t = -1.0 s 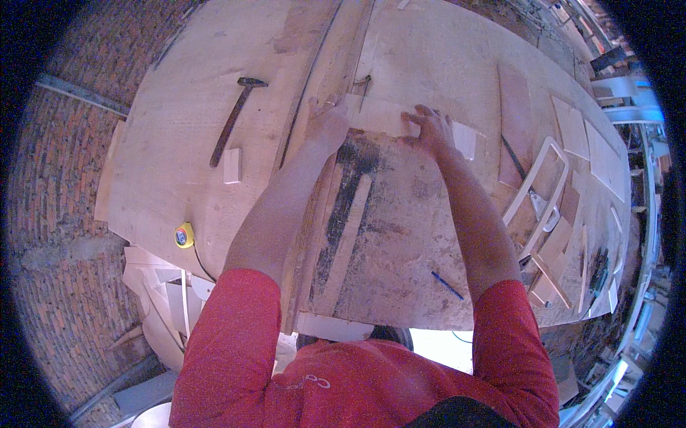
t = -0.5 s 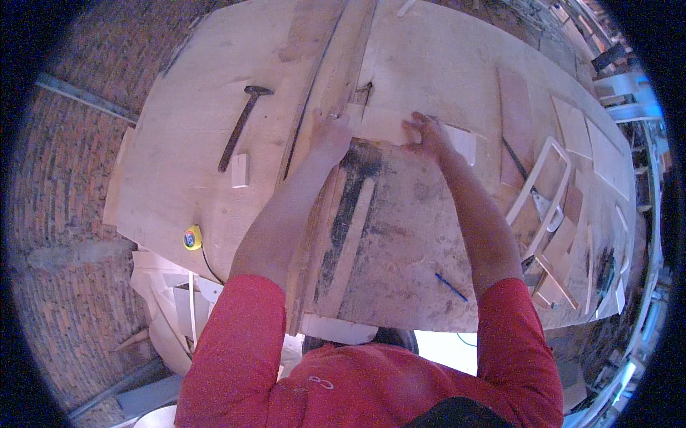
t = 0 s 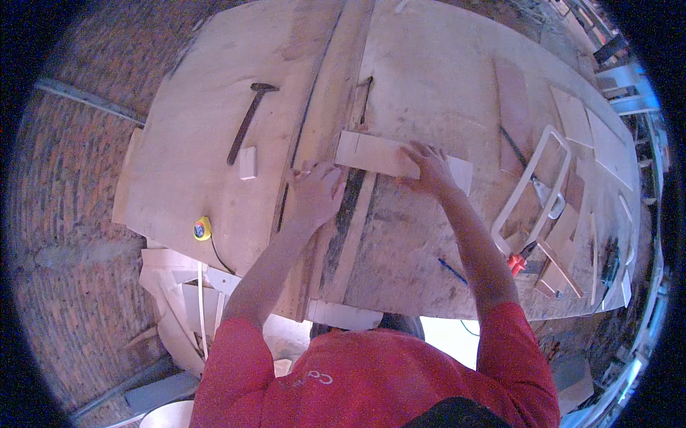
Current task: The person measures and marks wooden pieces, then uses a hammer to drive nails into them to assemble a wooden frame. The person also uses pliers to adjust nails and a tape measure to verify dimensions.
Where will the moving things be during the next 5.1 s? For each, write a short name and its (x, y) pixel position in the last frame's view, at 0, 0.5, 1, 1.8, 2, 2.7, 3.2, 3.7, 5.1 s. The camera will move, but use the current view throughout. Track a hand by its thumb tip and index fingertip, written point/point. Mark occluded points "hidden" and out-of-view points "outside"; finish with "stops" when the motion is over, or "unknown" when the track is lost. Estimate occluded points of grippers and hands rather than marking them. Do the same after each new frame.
long pale wooden board: (404, 160) (413, 165) (403, 164) (409, 140) (409, 136) (411, 130) (415, 154) (413, 148) (428, 187)
small wooden block: hidden hidden hidden hidden hidden hidden (354, 116) (356, 119) (332, 183)
left hand: (342, 182)/(338, 171) (316, 188)/(311, 175) (335, 172)/(338, 161) (342, 145)/(343, 139) (342, 140)/(343, 133) (344, 132)/(345, 126) (344, 131)/(346, 129) (348, 132)/(352, 121) (327, 195)/(329, 163)
right hand: (403, 181)/(405, 146) (420, 174)/(411, 161) (410, 186)/(414, 158) (412, 160)/(414, 134) (413, 156)/(415, 130) (414, 147)/(415, 122) (414, 173)/(417, 140) (415, 170)/(412, 136) (439, 219)/(448, 180)

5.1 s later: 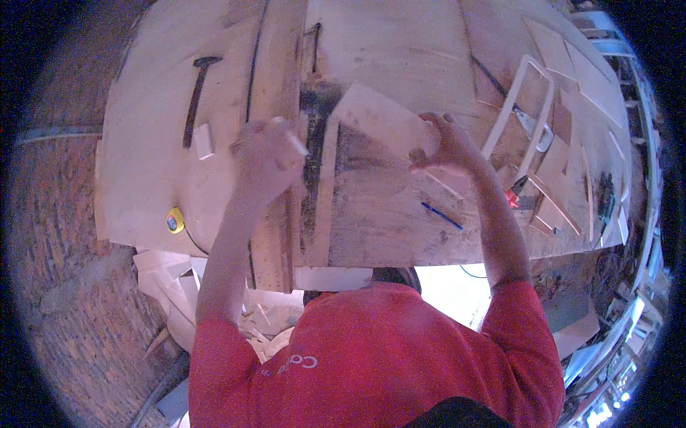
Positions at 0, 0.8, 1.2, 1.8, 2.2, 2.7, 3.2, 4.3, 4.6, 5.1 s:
long pale wooden board: (397, 127) (390, 134) (382, 134) (360, 103) (357, 101) (359, 94) (358, 85) (360, 71) (360, 63) (363, 57)
small wooden block: (292, 142) (207, 191) stops
left hand: (287, 156)/(282, 122) (241, 182)/(208, 174) (259, 161)/(241, 148) (299, 129)/(298, 113) (289, 125)/(293, 110) (293, 116)/(293, 95) (292, 105)/(296, 93) (296, 87)/(300, 83) (297, 74)/(301, 69) (298, 72)/(299, 70)
right hand: (416, 161)/(419, 117) (388, 166)/(390, 154) (405, 151)/(389, 113) (368, 126)/(362, 97) (362, 124)/(357, 94) (362, 114)/(357, 85) (360, 106)/(356, 77) (366, 93)/(362, 65) (366, 83)/(362, 57) (367, 78)/(361, 52)

